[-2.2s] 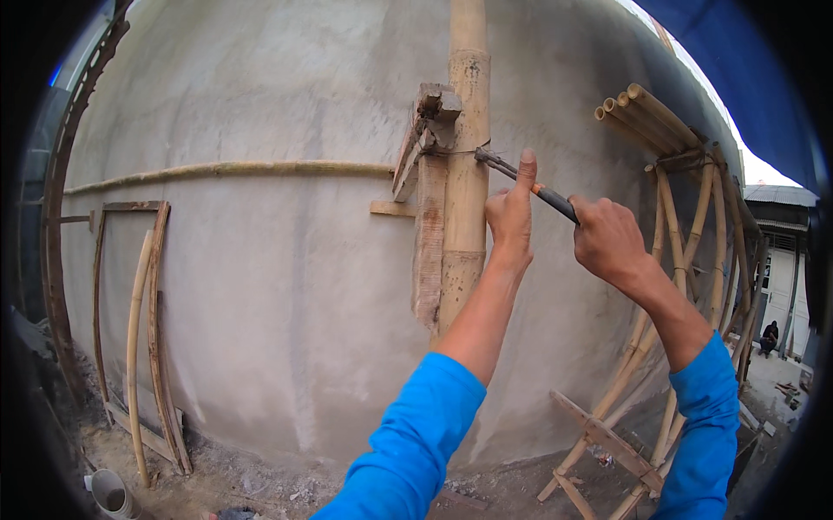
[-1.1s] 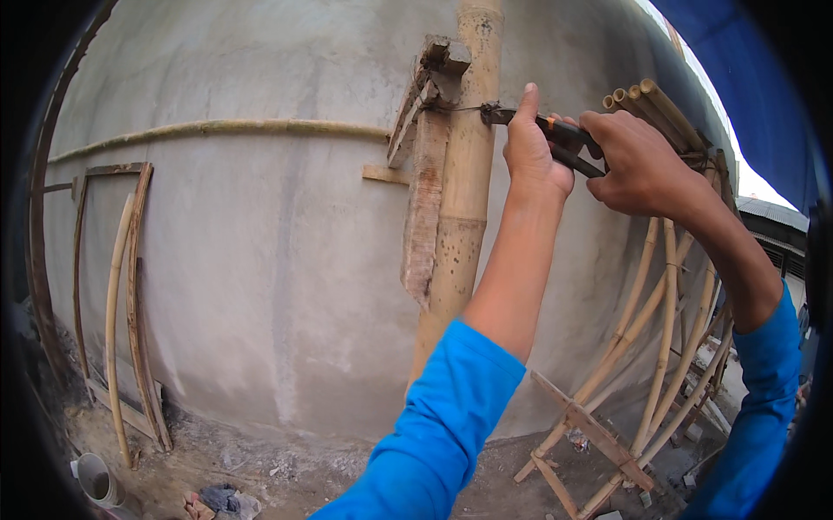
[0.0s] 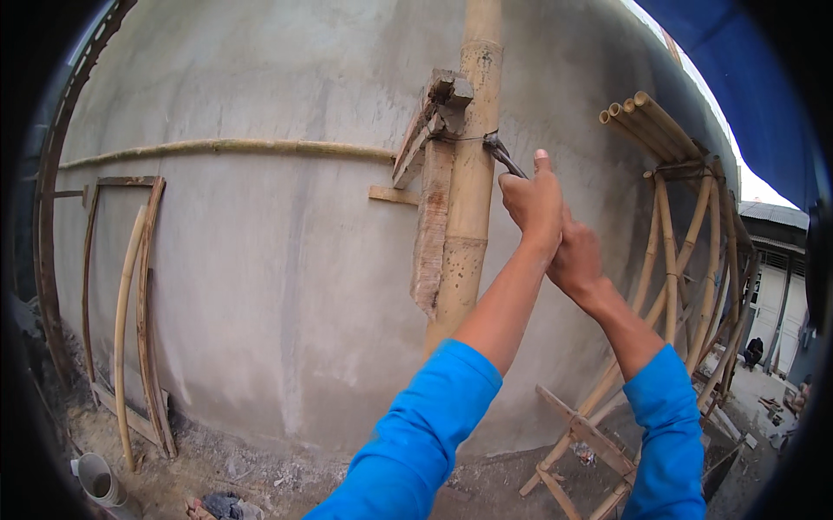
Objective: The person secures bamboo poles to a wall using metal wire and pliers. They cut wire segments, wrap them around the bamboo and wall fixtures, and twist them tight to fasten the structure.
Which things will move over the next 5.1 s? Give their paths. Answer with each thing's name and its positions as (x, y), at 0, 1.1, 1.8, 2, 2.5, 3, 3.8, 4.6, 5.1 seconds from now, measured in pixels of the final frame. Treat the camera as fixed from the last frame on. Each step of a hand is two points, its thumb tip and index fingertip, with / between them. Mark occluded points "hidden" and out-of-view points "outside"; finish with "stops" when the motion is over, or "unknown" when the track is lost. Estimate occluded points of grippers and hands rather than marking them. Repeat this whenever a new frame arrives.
black-handled pincer pliers: (515, 170) (541, 184) (515, 160) (550, 170) (535, 150) (583, 231) (539, 346) (535, 368) (538, 379)
left hand: (531, 152)/(530, 174) (540, 151)/(543, 169) (519, 133)/(546, 167) (506, 119)/(543, 143) (506, 123)/(542, 137) (593, 198)/(577, 246) (468, 124)/(389, 113) (424, 321)/(461, 338) (435, 184)/(395, 174)
right hand: (539, 233)/(554, 221) (578, 239)/(567, 206) (576, 221)/(580, 216) (602, 198)/(598, 183) (584, 189)/(572, 152) (604, 283)/(601, 247) (539, 372)/(539, 357) (534, 393)/(531, 374) (534, 401)/(534, 384)

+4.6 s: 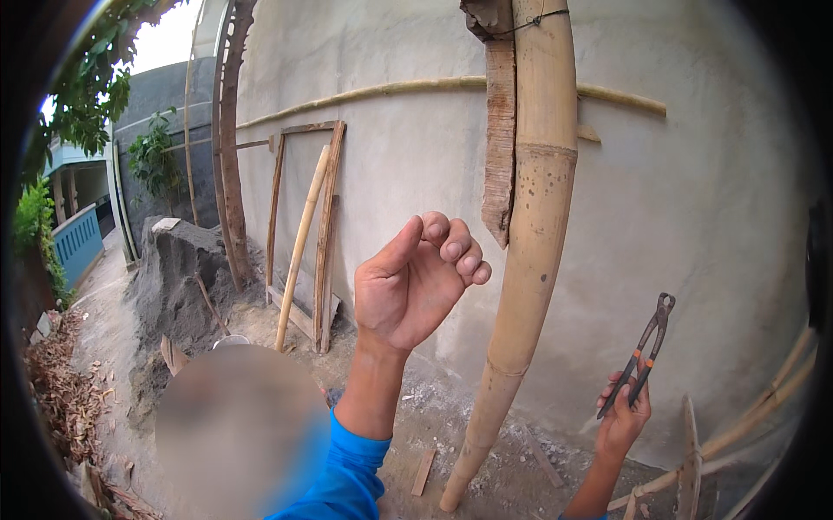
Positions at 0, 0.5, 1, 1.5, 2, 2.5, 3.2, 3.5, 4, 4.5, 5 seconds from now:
black-handled pincer pliers: (643, 351) (642, 368) (645, 382) (621, 358) (550, 419) (503, 464) outside outside (312, 509) (241, 478) (220, 477)
left hand: (408, 217)/(433, 239) (485, 90)/(451, 89) (524, 43)/(465, 34) (511, 48)/(481, 47) (345, 418)/(326, 414) outside outside outside (314, 499)/(316, 504) (247, 472)/(247, 476) (225, 476)/(227, 480)
right hand: (625, 383)/(638, 358) (621, 394)/(638, 373) (625, 406)/(642, 388) (606, 378)/(618, 362) (544, 429)/(543, 433) outside/(510, 515) outside outside (372, 459)/(375, 461) (369, 490)/(372, 492) (321, 456)/(325, 456)

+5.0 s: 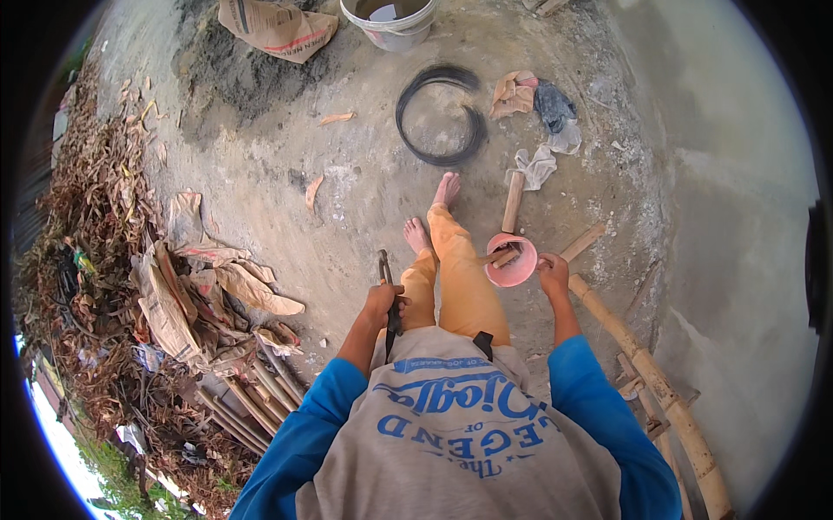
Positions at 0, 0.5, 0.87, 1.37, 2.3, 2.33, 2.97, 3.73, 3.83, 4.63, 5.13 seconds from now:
black-handled pincer pliers: (389, 286) (382, 208) (346, 181) (355, 187) (364, 175) (364, 170) (411, 2) (410, 52) (399, 80) (447, 382) (577, 303)
length of thin tie wire: hidden hidden hidden (446, 123) (496, 63) (504, 57) hidden hidden hidden (407, 404) (480, 436)
left hand: (399, 288)/(401, 290) (397, 206)/(399, 213) (350, 184)/(358, 192) (361, 187)/(365, 192) (378, 178)/(375, 184) (378, 171)/(375, 178) (432, 7)/(440, 40) (421, 99)/(410, 112) (401, 132)/(387, 142) (407, 400)/(410, 374) (495, 351)/(491, 312)
right hand: (541, 260)/(541, 254) (468, 169)/(467, 163) (447, 90)/(443, 77) (438, 117)/(445, 122) (498, 90)/(503, 94) (503, 90)/(509, 94) (650, 160)/(642, 177) (380, 315)/(385, 305) (386, 344)/(392, 333) (399, 413)/(403, 403) (467, 452)/(456, 435)

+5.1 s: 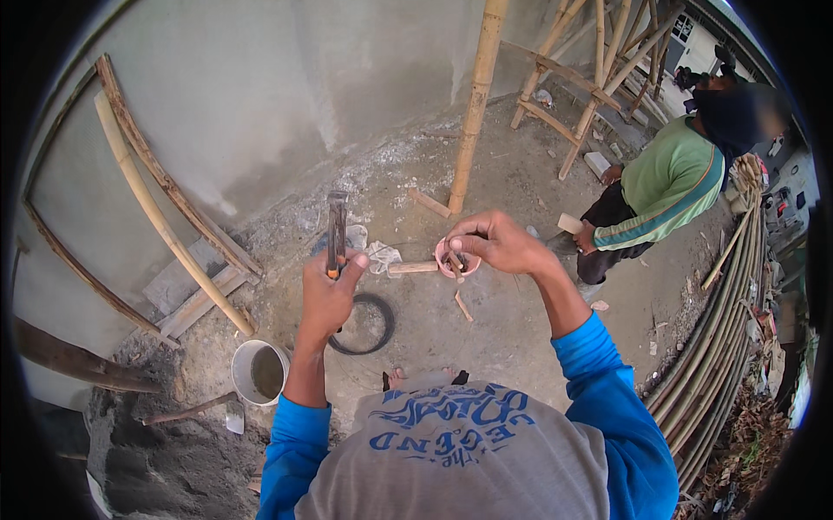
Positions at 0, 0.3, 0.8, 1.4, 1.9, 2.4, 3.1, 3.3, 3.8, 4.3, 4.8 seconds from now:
black-handled pincer pliers: (336, 242) (322, 209) (339, 225) (325, 273) (295, 307) (352, 286) (376, 301) (381, 299) (377, 305) (347, 335) (305, 378)
length of thin tie wire: (440, 243) (432, 243) (426, 229) (496, 204) (490, 245) (414, 290) (406, 327) (409, 325) (408, 323) hidden hidden
left hand: (364, 260)/(359, 266) (346, 228)/(340, 237) (364, 246)/(358, 252) (342, 287)/(339, 293) (311, 304)/(310, 313) (360, 266)/(363, 270) (383, 283)/(385, 285) (387, 285)/(389, 287) (385, 292)/(388, 294) (344, 318)/(352, 320) (298, 357)/(304, 362)
right hand: (454, 245)/(453, 255) (449, 241)/(445, 247) (480, 215)/(468, 209) (607, 152)/(604, 147) (620, 190)/(622, 194) (436, 286)/(432, 287) (411, 326)/(411, 331) (413, 325)/(411, 332) (410, 334)/(410, 343) (383, 347)/(392, 357) (349, 369)/(361, 375)

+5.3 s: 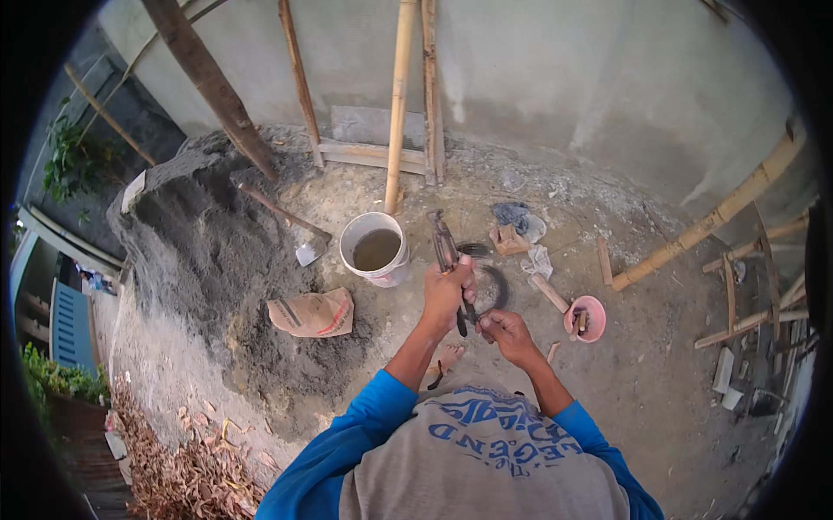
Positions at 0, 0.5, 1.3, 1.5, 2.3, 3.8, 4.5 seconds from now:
black-handled pincer pliers: (450, 268) (503, 278) (551, 308) (555, 308) (583, 307) (736, 315) (778, 260)
length of thin tie wire: hidden (506, 323) (580, 312) (575, 319) (665, 338) (766, 331) (790, 274)
left hand: (471, 257)/(472, 268) (522, 271)/(517, 283) (568, 312)/(564, 316) (571, 309)/(565, 316) (584, 320)/(579, 319) (742, 315)/(739, 320) (783, 265)/(779, 270)
right hand: (481, 321)/(480, 333) (504, 333)/(499, 346) (539, 341)/(532, 362) (546, 340)/(533, 354) (704, 338)/(698, 345) unknown

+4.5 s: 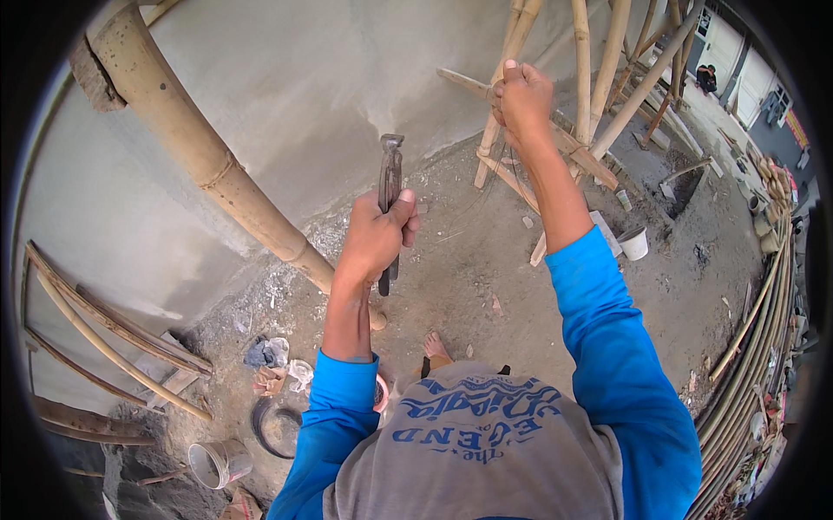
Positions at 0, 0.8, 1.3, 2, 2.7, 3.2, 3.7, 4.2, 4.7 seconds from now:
black-handled pincer pliers: (389, 208) (368, 139) (356, 126) (307, 126) hidden hidden hidden hidden hidden
length of thin tie wire: (466, 169) (380, 107) (357, 88) (309, 63) hidden hidden hidden hidden hidden
left hand: (415, 192)/(420, 210) (373, 116)/(384, 121) (361, 105)/(365, 112) (316, 114)/(314, 120) unknown
right hand: (506, 65)/(503, 79) (399, 19)/(400, 24) (363, 15)/(363, 18) outside unknown

